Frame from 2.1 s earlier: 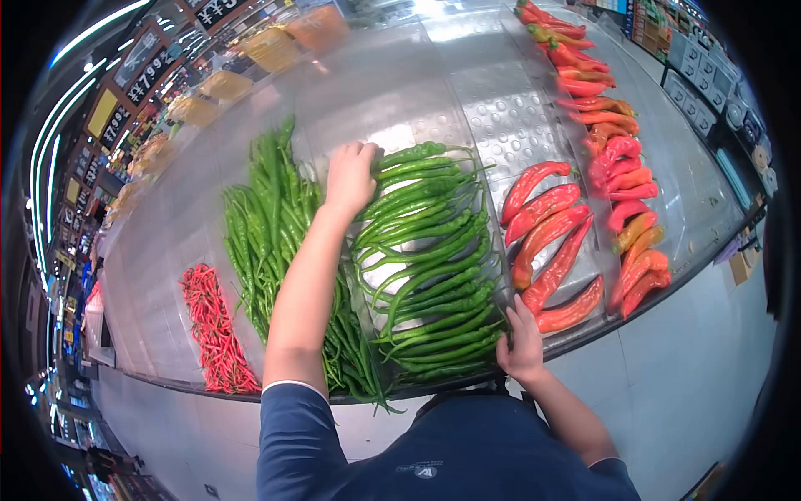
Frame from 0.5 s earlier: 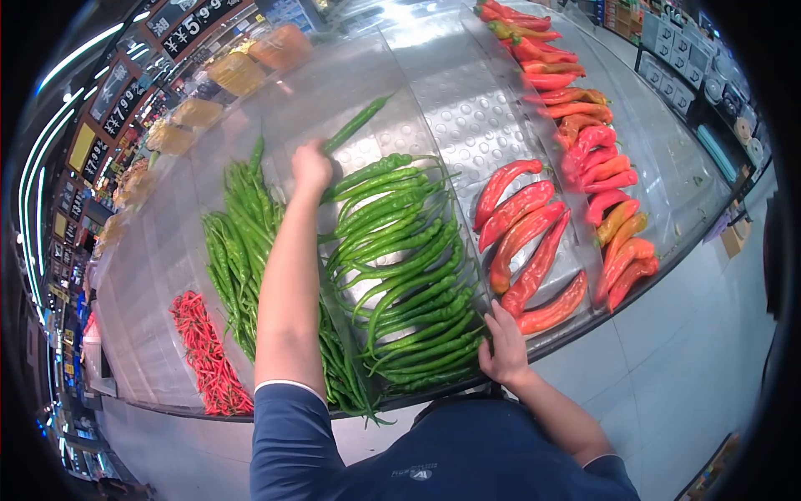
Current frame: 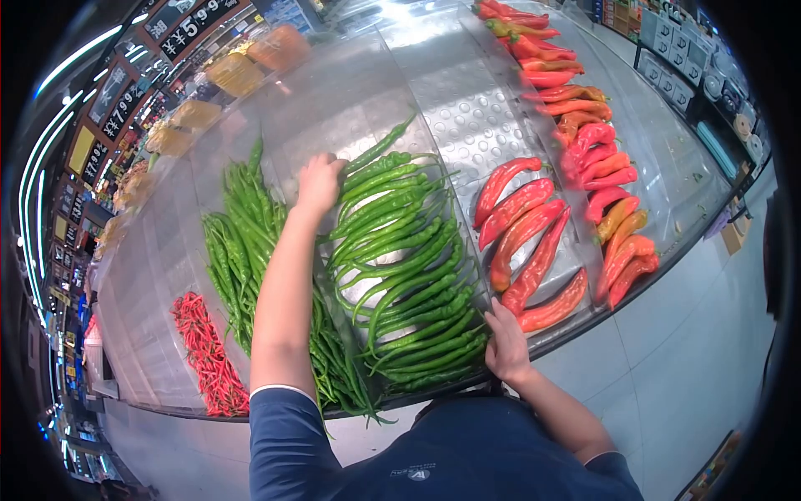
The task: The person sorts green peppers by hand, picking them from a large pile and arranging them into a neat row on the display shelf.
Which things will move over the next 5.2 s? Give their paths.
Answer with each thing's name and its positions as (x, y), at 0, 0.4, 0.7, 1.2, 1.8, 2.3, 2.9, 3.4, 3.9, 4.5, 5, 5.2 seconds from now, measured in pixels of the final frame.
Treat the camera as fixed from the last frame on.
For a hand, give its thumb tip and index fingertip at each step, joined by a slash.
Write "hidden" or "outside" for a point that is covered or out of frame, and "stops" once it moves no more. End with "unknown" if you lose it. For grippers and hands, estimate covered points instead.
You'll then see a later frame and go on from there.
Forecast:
long green pepper: hidden hidden hidden hidden hidden hidden hidden hidden (228, 242) (340, 143) (357, 159) (352, 157)
left hand: (336, 180)/(347, 165) (350, 167)/(352, 142) (375, 171)/(369, 159) (345, 215)/(340, 189) (329, 348)/(327, 341) (367, 343)/(368, 329) (364, 348)/(355, 333) (289, 252)/(259, 248) (251, 265)/(245, 249) (316, 175)/(331, 161) (320, 194)/(328, 165) (295, 215)/(294, 200)

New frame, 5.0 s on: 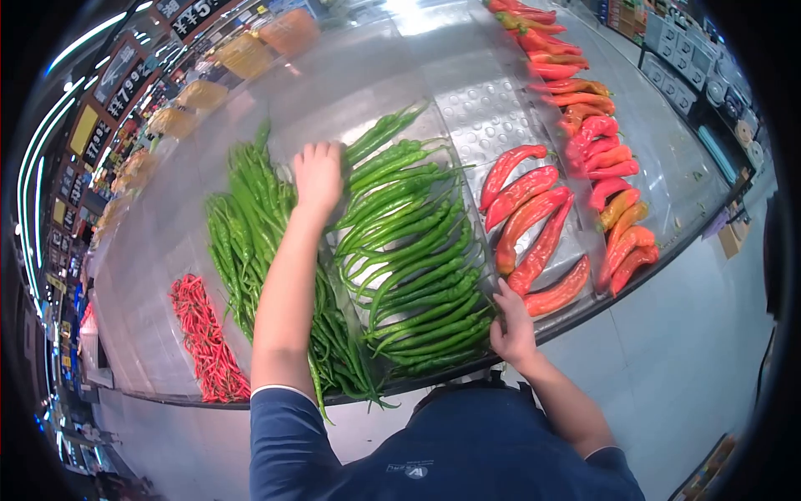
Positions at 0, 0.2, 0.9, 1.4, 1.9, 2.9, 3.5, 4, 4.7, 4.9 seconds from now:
long green pepper: hidden hidden hidden (235, 212) (324, 42) (368, 148) stops
long green pepper: hidden hidden hidden hidden hidden hidden (247, 197) (322, 95) (364, 128) (363, 132)
left hand: (328, 171)/(337, 143) (303, 191)/(302, 175) (298, 244)/(287, 242) (255, 220)/(253, 229) (328, 62)/(319, 51) (312, 160)/(315, 145) (268, 209)/(255, 217) (306, 110)/(296, 114) (333, 144)/(336, 135) (276, 170)/(275, 161)
right hand: (503, 319)/(498, 295) (501, 319)/(499, 294) (476, 269)/(466, 245) (474, 273)/(468, 250) (473, 276)/(468, 255) stops

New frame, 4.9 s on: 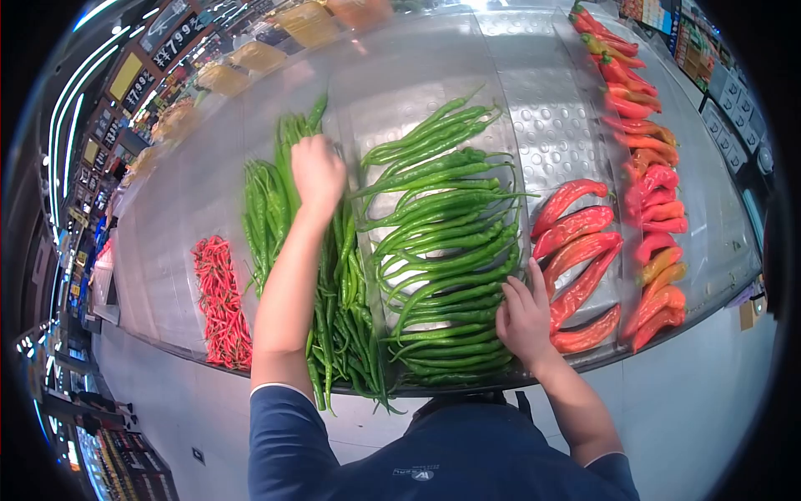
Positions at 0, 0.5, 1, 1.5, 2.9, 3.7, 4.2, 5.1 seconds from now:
long green pepper: hidden (282, 162) (391, 68) (418, 81) (424, 116) (424, 116) hidden hidden
long green pepper: hidden hidden hidden hidden (297, 145) (400, 69) (418, 102) (422, 101)
left hand: (328, 152)/(328, 142) (289, 183)/(285, 190) (367, 97)/(362, 88) (398, 100)/(399, 91) (310, 164)/(299, 162) (376, 100)/(371, 92) (385, 112)/(389, 106) (296, 145)/(289, 156)

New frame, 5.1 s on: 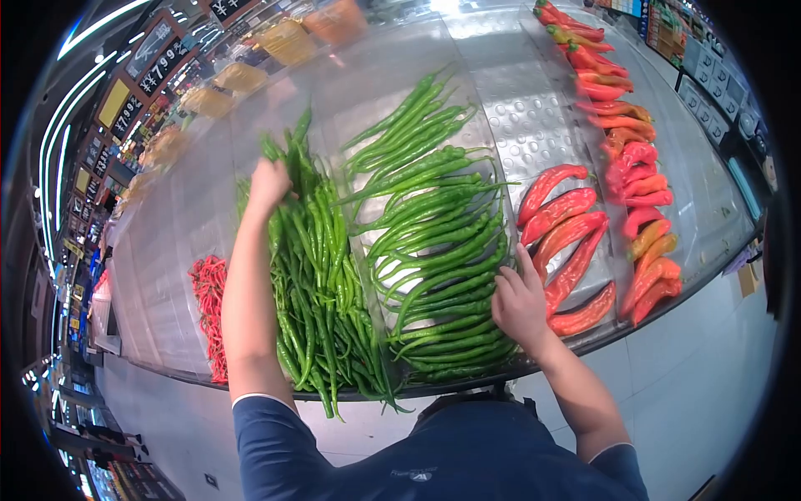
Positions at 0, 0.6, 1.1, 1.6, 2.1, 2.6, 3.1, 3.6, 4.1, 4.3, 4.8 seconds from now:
long green pepper: (272, 153) (370, 31) (388, 74) (401, 72) (406, 91) stops
curved green pepper: hidden hidden hidden hidden hidden hidden (292, 199) (369, 70) (384, 90) (379, 95) (378, 99)
left hand: (284, 159)/(278, 170) (364, 54)/(358, 34) (387, 80)/(386, 69) (395, 76)/(395, 67) (377, 97)/(387, 89) (289, 188)/(286, 188) (316, 217)/(306, 221) (361, 82)/(359, 64) (379, 100)/(376, 92) (364, 105)/(366, 95) (310, 267)/(305, 260)

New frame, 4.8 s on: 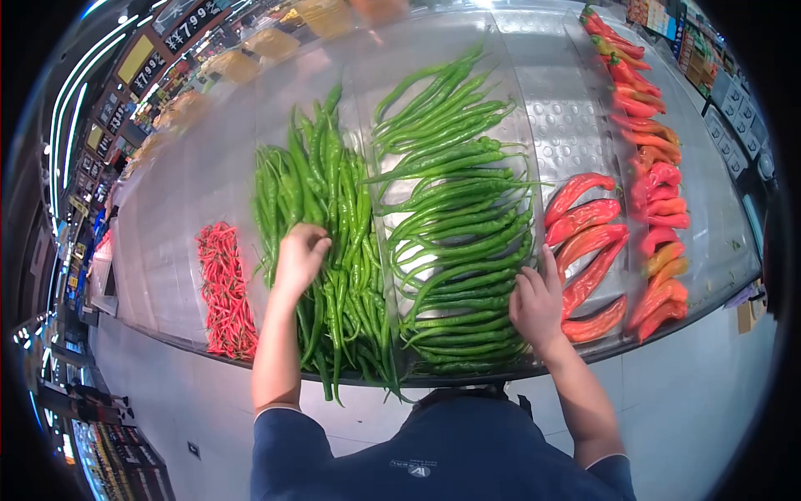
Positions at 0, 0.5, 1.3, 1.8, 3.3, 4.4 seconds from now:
long green pepper: (312, 210) (341, 190) (426, 38) (430, 62) (429, 64) hidden
long green pepper: hidden hidden hidden hidden (413, 29) (414, 68)
left hand: (328, 242)/(323, 235) (330, 216)/(326, 212) (400, 53)/(399, 48) (392, 80)/(396, 76) (381, 53)/(370, 49) (348, 161)/(358, 151)

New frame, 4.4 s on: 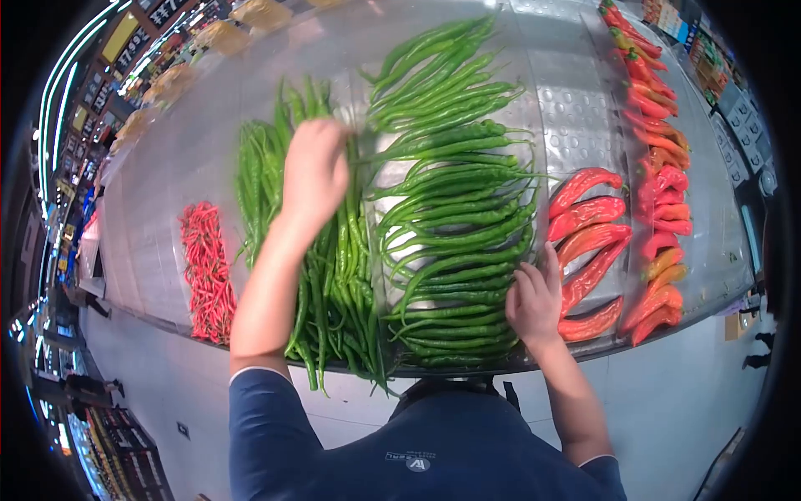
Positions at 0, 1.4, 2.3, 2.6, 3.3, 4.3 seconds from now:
long green pepper: (320, 332) (302, 356) (390, 56) (426, 8) (439, 25) (422, 34)
left hand: (337, 141)/(348, 130) (297, 391)/(297, 386) (379, 94)/(367, 85) (411, 24)/(406, 24) (415, 37)/(414, 36) (277, 189)/(267, 189)

